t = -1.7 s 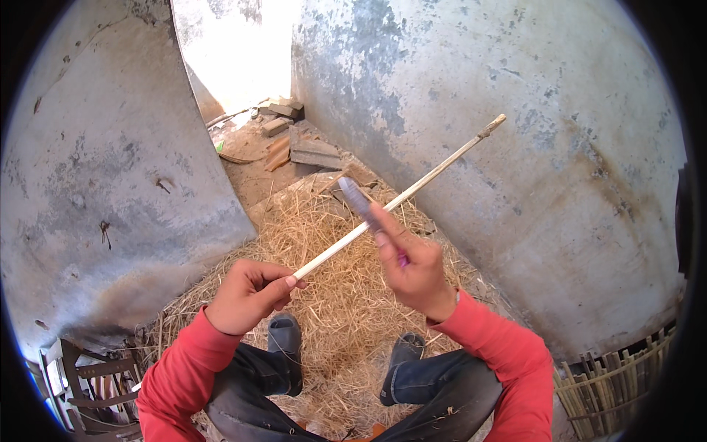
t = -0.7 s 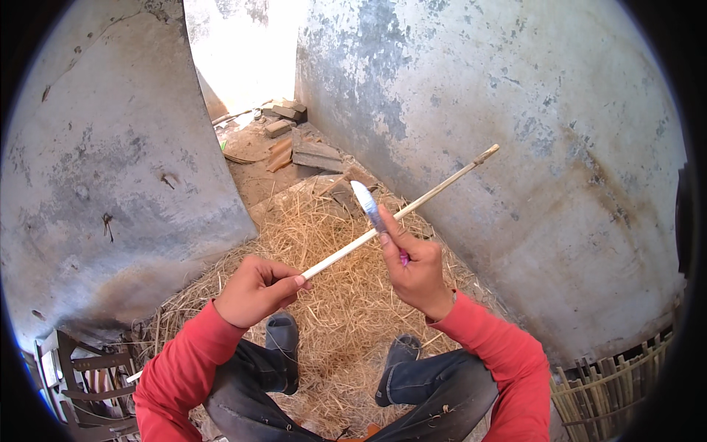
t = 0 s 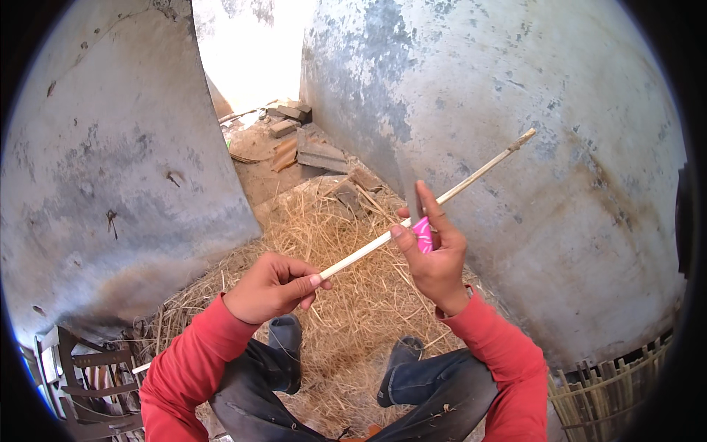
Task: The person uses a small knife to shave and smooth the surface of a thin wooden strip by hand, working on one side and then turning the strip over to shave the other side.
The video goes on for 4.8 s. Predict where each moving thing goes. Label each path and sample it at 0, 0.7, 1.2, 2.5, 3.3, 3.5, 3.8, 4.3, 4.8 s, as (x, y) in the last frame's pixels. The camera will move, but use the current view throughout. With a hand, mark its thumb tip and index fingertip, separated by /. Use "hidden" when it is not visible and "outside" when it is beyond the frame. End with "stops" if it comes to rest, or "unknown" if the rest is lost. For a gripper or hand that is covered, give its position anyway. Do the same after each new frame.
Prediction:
thin pale wooden strip: (376, 243) (373, 244) (373, 232) (382, 222) (357, 200) (379, 212) (392, 235) (393, 241) (373, 230)
small knife with pink handle: (420, 219) (512, 198) (441, 206) (413, 226) (404, 230) (469, 209) (493, 208) (463, 216) (454, 207)
left hand: (320, 279)/(331, 287) (259, 287)/(265, 286) (284, 288)/(289, 291) (312, 277)/(319, 279) (292, 261)/(296, 265) (283, 270)/(286, 271) (286, 283)/(284, 275) (315, 282)/(312, 284) (306, 276)/(306, 276)
right hand: (394, 231)/(414, 185) (502, 193)/(517, 172) (440, 212)/(445, 183) (392, 241)/(410, 192) (387, 245)/(400, 201) (433, 214)/(463, 175) (458, 200)/(496, 167) (429, 221)/(464, 176) (447, 213)/(455, 173)

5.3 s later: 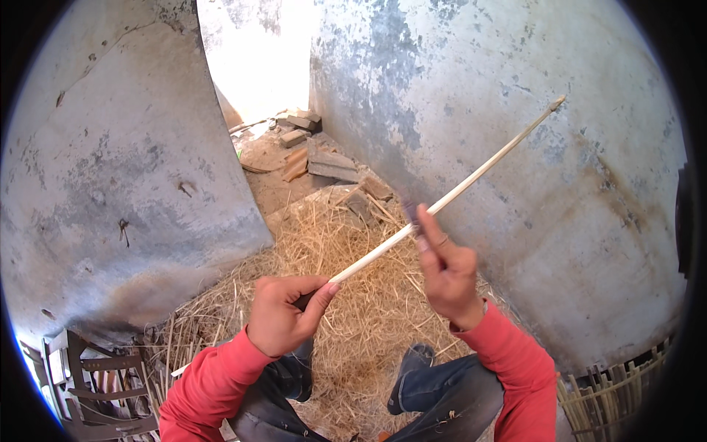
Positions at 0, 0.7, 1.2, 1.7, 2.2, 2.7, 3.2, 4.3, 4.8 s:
thin pale wooden strip: (389, 243) (406, 246) (384, 252) (387, 248) (383, 243) (388, 243) (375, 252) (375, 248) (387, 248)
small knife with pink handle: (421, 234) (352, 279) (396, 237) (437, 214) (423, 213) (369, 251) (406, 230) (419, 220) (368, 255)
right hand: (424, 242)/(425, 204) (365, 286)/(351, 249) (406, 250)/(401, 212) (431, 224)/(438, 184) (419, 228)/(422, 188) (381, 260)/(369, 223) (405, 243)/(405, 203) (413, 230)/(413, 191) (370, 269)/(364, 227)

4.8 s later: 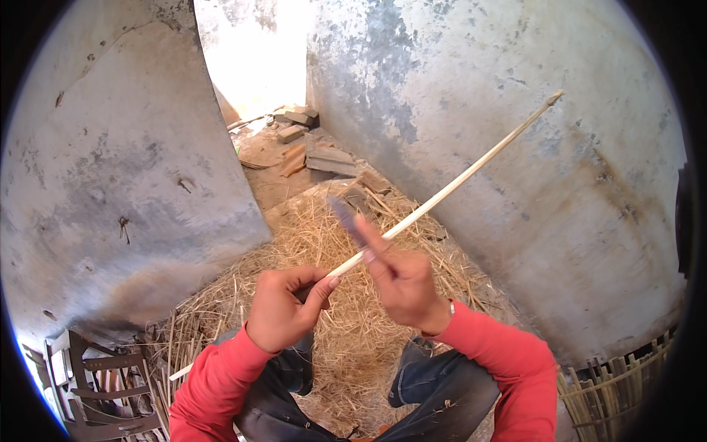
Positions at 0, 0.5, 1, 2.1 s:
small knife with pink handle: (366, 244) (427, 224) (485, 201) (377, 230)
left hand: (333, 282)/(330, 286) (325, 295)/(328, 299) (303, 294)/(307, 280) (327, 285)/(335, 285)
right hand: (368, 258)/(362, 217) (408, 233)/(426, 184) (481, 203)/(491, 168) (387, 241)/(383, 203)

